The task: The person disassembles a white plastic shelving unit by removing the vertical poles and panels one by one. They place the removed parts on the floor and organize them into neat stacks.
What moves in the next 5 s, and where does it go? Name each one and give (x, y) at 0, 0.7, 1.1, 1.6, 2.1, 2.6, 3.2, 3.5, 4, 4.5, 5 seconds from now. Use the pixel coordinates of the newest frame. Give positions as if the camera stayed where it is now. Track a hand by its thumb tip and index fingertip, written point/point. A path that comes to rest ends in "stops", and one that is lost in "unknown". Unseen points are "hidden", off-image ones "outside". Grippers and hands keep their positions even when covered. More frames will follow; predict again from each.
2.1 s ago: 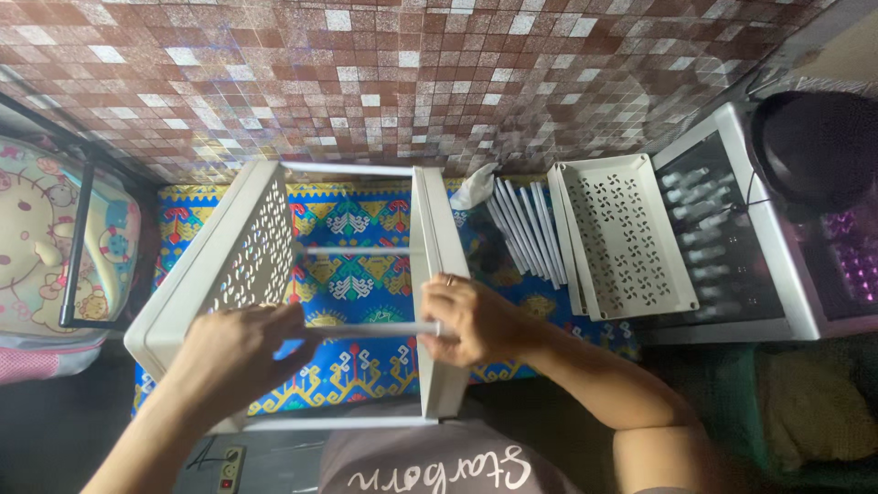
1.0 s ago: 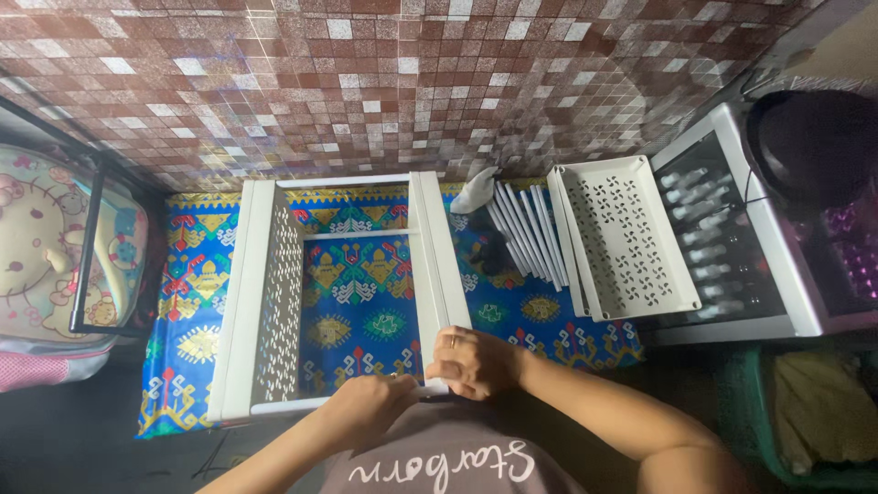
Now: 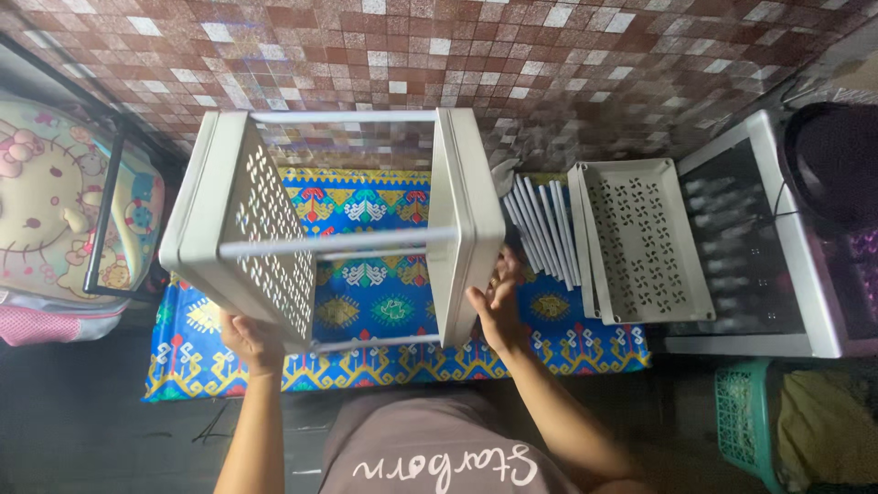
white perforated plastic tray: (240, 231) (254, 237) (260, 296) (250, 308) (245, 302) (252, 296) (284, 252) (282, 252) (257, 247) stops
white perforated plastic tray: (466, 222) (466, 225) (474, 287) (478, 313) (471, 326) (464, 327) (457, 239) (448, 231) (442, 223) (447, 222) (481, 237)
white plastic pole: (336, 243) (339, 292) (329, 389) (321, 412) (320, 392) (348, 405) (387, 365) (379, 346) hidden hidden hidden
white plastic pole: (343, 117) (356, 141) (359, 205) (369, 226) (372, 219) (369, 223) (381, 315) (380, 337) (372, 331) (373, 335) (334, 330)
white plastic pole: (377, 342) (381, 352) (385, 361) (383, 384) (373, 381) (366, 379) (378, 204) (367, 185) (359, 176) stops
white plastic pole: (370, 252) (371, 244) (401, 264) (402, 286) (388, 288) (379, 283) (369, 131) (355, 133) (348, 121) stops
left hand: (238, 315)/(250, 305) (444, 299)/(446, 277) (445, 401)/(421, 391) (441, 434)/(407, 419) (435, 415)/(435, 348) (230, 264)/(191, 258) (276, 351)/(278, 343) (295, 349)/(260, 345) (446, 326)/(449, 303) (452, 331)/(452, 319) (417, 334)/(400, 328)
right hand: (466, 294)/(494, 252) (446, 295)/(452, 264) (440, 380)/(448, 378) (460, 420)/(439, 404) (496, 381)/(467, 321) (459, 272)/(484, 216) (462, 313)/(479, 287) (456, 322)/(466, 300) (440, 328)/(448, 290) (452, 333)/(448, 304) (509, 317)/(502, 299)

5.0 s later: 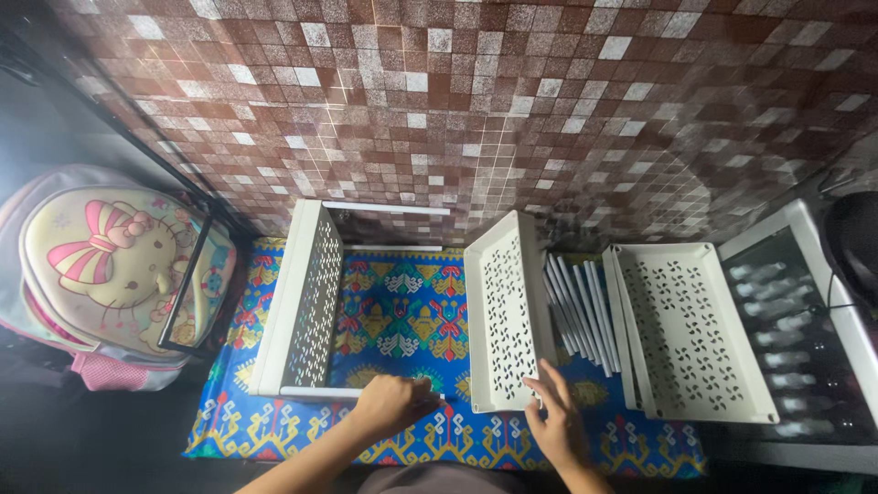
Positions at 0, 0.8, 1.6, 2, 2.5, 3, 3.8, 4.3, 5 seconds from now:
white perforated plastic tray: (299, 299) (311, 302) (343, 307) (371, 297) (369, 286) (375, 286) (376, 297) (393, 302) (359, 319)
white perforated plastic tray: (508, 313) (746, 362) (693, 338) stops
white plastic pole: hidden (378, 403) (407, 411) (444, 397) (444, 397) (444, 397) (444, 397) (453, 348) (456, 317)
white plastic pole: (361, 394) (370, 397) (435, 401) (458, 394) (459, 388) (512, 313) (587, 313) hidden hidden
white plastic pole: (392, 248) (396, 254) (419, 259) (445, 246) (445, 246) (445, 246) (445, 246) (486, 204) (494, 250)
white plastic pole: (386, 209) (391, 213) (424, 218) (457, 208) (457, 208) (457, 208) (457, 208) (512, 269) (509, 401)
left hand: (440, 406)/(424, 398) (310, 332)/(272, 306) (367, 356)/(328, 327) (388, 348)/(350, 321) (383, 334)/(350, 316) (385, 338)/(349, 318) (395, 329)/(357, 298) (418, 391)/(386, 365) (386, 363)/(367, 319)
right hand: (534, 397)/(528, 377) (865, 459)/(872, 444) (664, 328)/(694, 313) (402, 404)/(410, 395) (384, 393)/(389, 388) (471, 330)/(476, 323) (580, 354)/(583, 339) (473, 297)/(489, 265) (428, 412)/(432, 396)

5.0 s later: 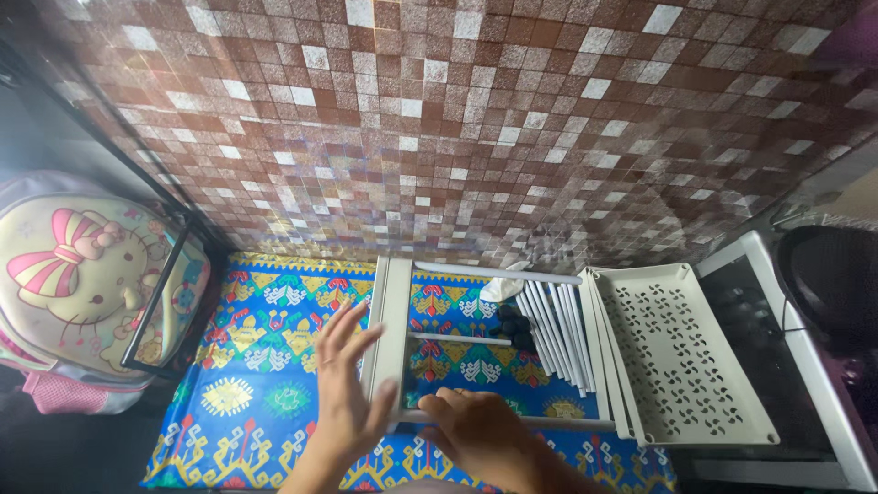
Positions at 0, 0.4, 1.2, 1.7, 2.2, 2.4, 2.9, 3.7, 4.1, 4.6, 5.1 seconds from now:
white perforated plastic tray: (387, 340) (396, 334) (387, 342) (382, 340) (353, 323) (368, 328) (387, 338) (386, 331) (378, 336) (391, 346) (398, 332)
white plastic pole: (460, 338) (468, 339) (468, 339) (465, 337) (448, 252) (458, 240) (466, 250) (473, 247) (466, 245) (494, 248) (514, 303)
white plastic pole: (497, 273) (499, 275) (499, 275) (484, 270) (495, 289) (482, 371) (472, 437) (478, 442) (560, 345) (585, 336) hidden
white plastic pole: (508, 421) (514, 419) (604, 318) (576, 329) hidden hidden hidden hidden hidden hidden hidden
left hand: (389, 383)/(371, 339) (420, 339)/(418, 297) (413, 339)/(398, 292) (393, 344)/(396, 323) (370, 378)/(297, 320) (374, 415)/(326, 380) (360, 378)/(365, 393) (386, 330)/(369, 323) (377, 338)/(360, 328) (389, 365)/(374, 352) (393, 404)/(380, 391)
right hand: (428, 433)/(432, 417) (410, 425)/(412, 410) (619, 322)/(626, 323) (581, 371)/(581, 359) (508, 323)/(538, 290) (435, 380)/(449, 355) (414, 442)/(411, 430) (399, 441)/(405, 437) (575, 322)/(574, 321) (598, 367)/(603, 359) (611, 333)/(653, 326)

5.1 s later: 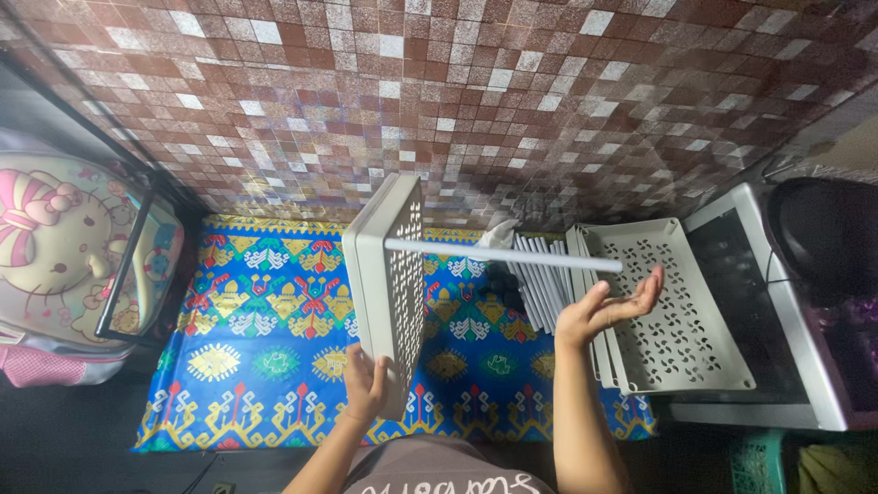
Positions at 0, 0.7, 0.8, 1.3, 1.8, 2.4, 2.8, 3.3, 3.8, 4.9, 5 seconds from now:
white perforated plastic tray: (386, 288) (402, 285) (390, 294) (393, 292) (386, 293) (392, 298) (413, 307) (412, 339) (412, 329) (414, 327) (417, 319)
white plastic pole: (502, 255) (521, 352) (517, 362) (523, 368) (617, 309) (574, 289) (568, 286) hidden hidden hidden hidden
white wiping cloth: (497, 237) (497, 237) (497, 237) (497, 237) (497, 237) (497, 237) (497, 237) (497, 237) (490, 239) (411, 265) (383, 254)
left hand: (383, 358)/(370, 347) (396, 368)/(384, 348) (375, 369)/(363, 324) (403, 327)/(398, 271) (389, 327)/(380, 275) (402, 333)/(396, 283) (424, 383)/(441, 340) (396, 443)/(418, 424) (373, 364)/(378, 345) (364, 368)/(367, 323) (365, 361)/(366, 317)
right hand: (600, 280)/(642, 271) (412, 353)/(423, 347) (408, 362)/(416, 354) (411, 382)/(422, 368) (614, 273)/(620, 273) (583, 321)/(584, 310) (570, 331)/(569, 315) (541, 318)/(540, 302) (468, 264)/(477, 253) (394, 288)/(396, 268) (374, 285)/(369, 271)

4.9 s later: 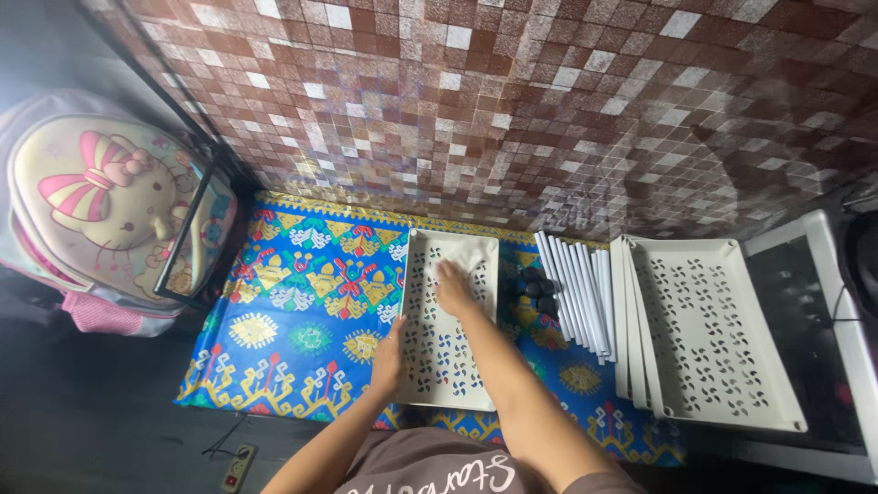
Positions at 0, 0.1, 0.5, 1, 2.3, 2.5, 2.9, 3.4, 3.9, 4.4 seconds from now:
white perforated plastic tray: (449, 321) (453, 313) (445, 312) (440, 305) stops
white wiping cloth: (460, 259) (433, 244) (419, 248) (424, 214) (458, 240) (443, 265) (410, 319) (414, 271) hidden hidden
left hand: (395, 355)/(403, 312) (397, 348)/(403, 305) (391, 342)/(394, 302) (399, 324)/(394, 298) stops
right hand: (431, 280)/(435, 260) (412, 275)/(408, 260) (406, 290)/(403, 278) (427, 231)/(432, 224) (464, 250)/(462, 246) (463, 291)/(457, 278) (419, 335)/(411, 319) (414, 331)/(407, 305) (412, 378)/(412, 369) (413, 379)/(414, 368)

